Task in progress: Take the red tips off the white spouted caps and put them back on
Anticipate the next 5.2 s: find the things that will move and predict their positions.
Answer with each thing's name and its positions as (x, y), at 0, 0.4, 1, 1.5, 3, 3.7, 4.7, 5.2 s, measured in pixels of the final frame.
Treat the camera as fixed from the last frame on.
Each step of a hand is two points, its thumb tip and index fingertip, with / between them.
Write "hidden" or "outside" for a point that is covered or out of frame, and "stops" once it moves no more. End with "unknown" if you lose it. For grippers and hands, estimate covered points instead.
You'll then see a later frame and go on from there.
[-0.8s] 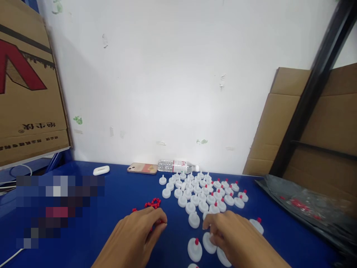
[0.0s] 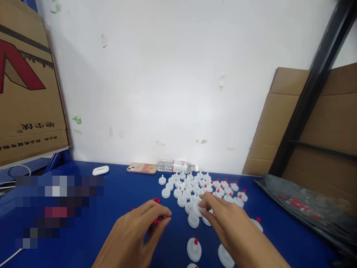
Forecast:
white spouted cap: (199, 205) (191, 214) (190, 221) (191, 225) (195, 230) (206, 242) stops
white spouted cap: hidden hidden hidden hidden hidden (207, 217) (203, 212) (200, 209)
small red tip: (167, 216) (172, 219) (180, 224) (183, 231) (198, 221) hidden hidden (208, 233)
left hand: (165, 216)/(171, 219) (175, 226)/(181, 225) (181, 227)/(183, 231) (183, 232)/(189, 234) (172, 225)/(176, 210) (149, 224)/(158, 226) (159, 232)/(162, 240) (159, 230)/(163, 239)
right hand: (207, 210)/(203, 216) (201, 214)/(198, 221) (191, 224)/(184, 227) (192, 226)/(184, 229) (197, 225)/(196, 225) (214, 231)/(208, 233) (202, 220)/(198, 222) (202, 202)/(197, 201)

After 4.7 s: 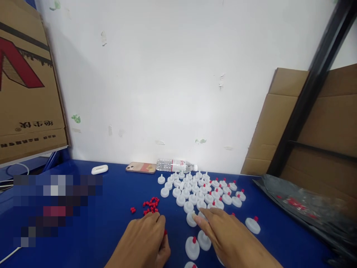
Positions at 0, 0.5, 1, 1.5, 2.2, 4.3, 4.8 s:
white spouted cap: (201, 211) (199, 208) (193, 212) (190, 225) (190, 227) (188, 229) (176, 238)
small red tip: (166, 232) (165, 229) (172, 228) (180, 227) hidden hidden hidden
left hand: (157, 231)/(161, 239) (158, 229)/(162, 238) (164, 222)/(180, 214) (175, 227)/(186, 219) (177, 235)/(186, 232) (183, 223)/(184, 217) unknown
right hand: (200, 219)/(196, 221) (200, 201)/(196, 200) (196, 213)/(181, 191) (196, 223)/(179, 186) (196, 225)/(177, 189) (195, 223)/(169, 196) (189, 236)/(165, 221)

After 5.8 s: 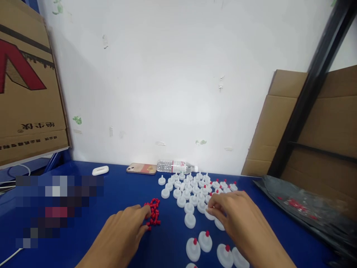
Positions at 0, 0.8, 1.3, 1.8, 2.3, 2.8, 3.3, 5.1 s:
white spouted cap: (211, 213) (208, 223) stops
white spouted cap: (190, 220) (190, 220) (186, 218) (181, 227) (182, 225) (183, 224) (183, 219) (175, 223)
small red tip: hidden hidden (159, 221) (169, 218) (173, 216) (171, 215) (169, 213) hidden
left hand: (141, 224)/(147, 225) (143, 226)/(147, 231) (154, 222)/(160, 226) (167, 217)/(174, 224) (168, 215)/(179, 221) (170, 215)/(180, 221) (166, 214)/(174, 214) (167, 213)/(162, 246)
right hand: (213, 207)/(213, 216) (201, 218)/(194, 215) (184, 231)/(180, 223) (189, 238)/(178, 237) (196, 232)/(187, 239) (193, 230)/(187, 242) (191, 229)/(187, 235) (182, 228)/(182, 256)

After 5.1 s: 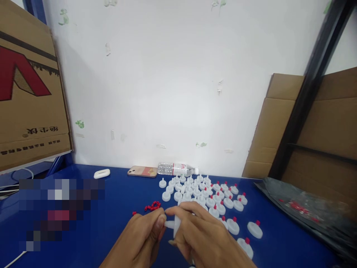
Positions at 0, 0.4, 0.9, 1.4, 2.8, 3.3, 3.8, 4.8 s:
white spouted cap: (176, 226) (173, 224) (205, 210) (214, 212) (214, 212) (214, 212) hidden hidden
white spouted cap: hidden hidden hidden (203, 208) (203, 208) (203, 208) (191, 192) (186, 200)
small red tip: hidden hidden (201, 198) (216, 206) (216, 206) hidden hidden hidden
small red tip: hidden hidden hidden hidden (159, 217) (159, 171) (165, 181) (177, 203)
left hand: (167, 215)/(163, 248) (170, 210)/(163, 244) (151, 216)/(156, 222) (147, 221)/(152, 212) (157, 214)/(158, 221) (159, 175)/(160, 175) (169, 193)/(176, 188) (177, 203)/(176, 210)
right hand: (182, 230)/(182, 258) (177, 238)/(179, 259) (206, 217)/(196, 206) (235, 223)/(227, 207) (218, 197)/(213, 197) (204, 204)/(205, 204) (192, 194)/(188, 191) (185, 202)/(181, 206)

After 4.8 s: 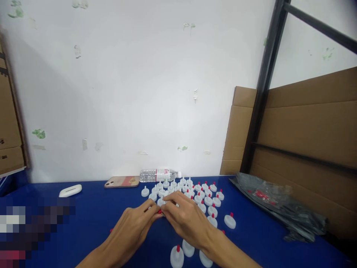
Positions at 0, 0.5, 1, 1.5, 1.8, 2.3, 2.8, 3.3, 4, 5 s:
white spouted cap: (168, 206) (168, 209) (164, 206) (162, 209) (178, 207) (190, 204) (186, 209) (186, 217) stops
white spouted cap: hidden hidden hidden hidden hidden hidden hidden (184, 202) (185, 201) (170, 210)
small red tip: (161, 211) hidden hidden hidden hidden hidden hidden (187, 211) stops
small red tip: hidden hidden hidden hidden hidden hidden hidden hidden (152, 205) (163, 209)
left hand: (159, 212)/(159, 219) (163, 216)/(160, 232) (157, 204)/(156, 219) (157, 207)/(154, 224) (150, 217)/(148, 215) (139, 259)/(140, 243) (145, 256)/(141, 249) (151, 226)/(149, 229) (154, 206)/(152, 207) (160, 211)/(165, 214)
right hand: (166, 209)/(163, 214) (169, 211)/(164, 217) (167, 209)/(154, 200) (164, 219)/(153, 217) (173, 212)/(171, 208) (180, 193)/(191, 209) (180, 199)/(190, 217) (186, 191)/(196, 202) (186, 196)/(185, 198) (167, 210)/(161, 209)

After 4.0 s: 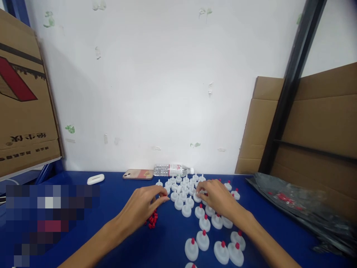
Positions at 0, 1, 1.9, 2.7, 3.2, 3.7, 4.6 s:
white spouted cap: (198, 196) (185, 203) (178, 207) (198, 193) (200, 193) hidden hidden
white spouted cap: (190, 203) (190, 203) (190, 203) (190, 203) (190, 203) (189, 201) (180, 206)
small red tip: (166, 197) (177, 201) hidden (198, 188) hidden hidden hidden
small red tip: hidden hidden hidden hidden hidden (161, 206) (175, 199)
left hand: (168, 198)/(167, 199) (175, 203)/(179, 206) (178, 222)/(182, 218) (160, 206)/(159, 213) (156, 211)/(157, 219) (160, 206)/(162, 209) (177, 200)/(176, 201)
right hand: (199, 192)/(198, 193) (181, 203)/(176, 201) (182, 210)/(171, 214) (197, 189)/(198, 191) (193, 190)/(193, 196) (189, 198)/(191, 204) (178, 213)/(176, 205)

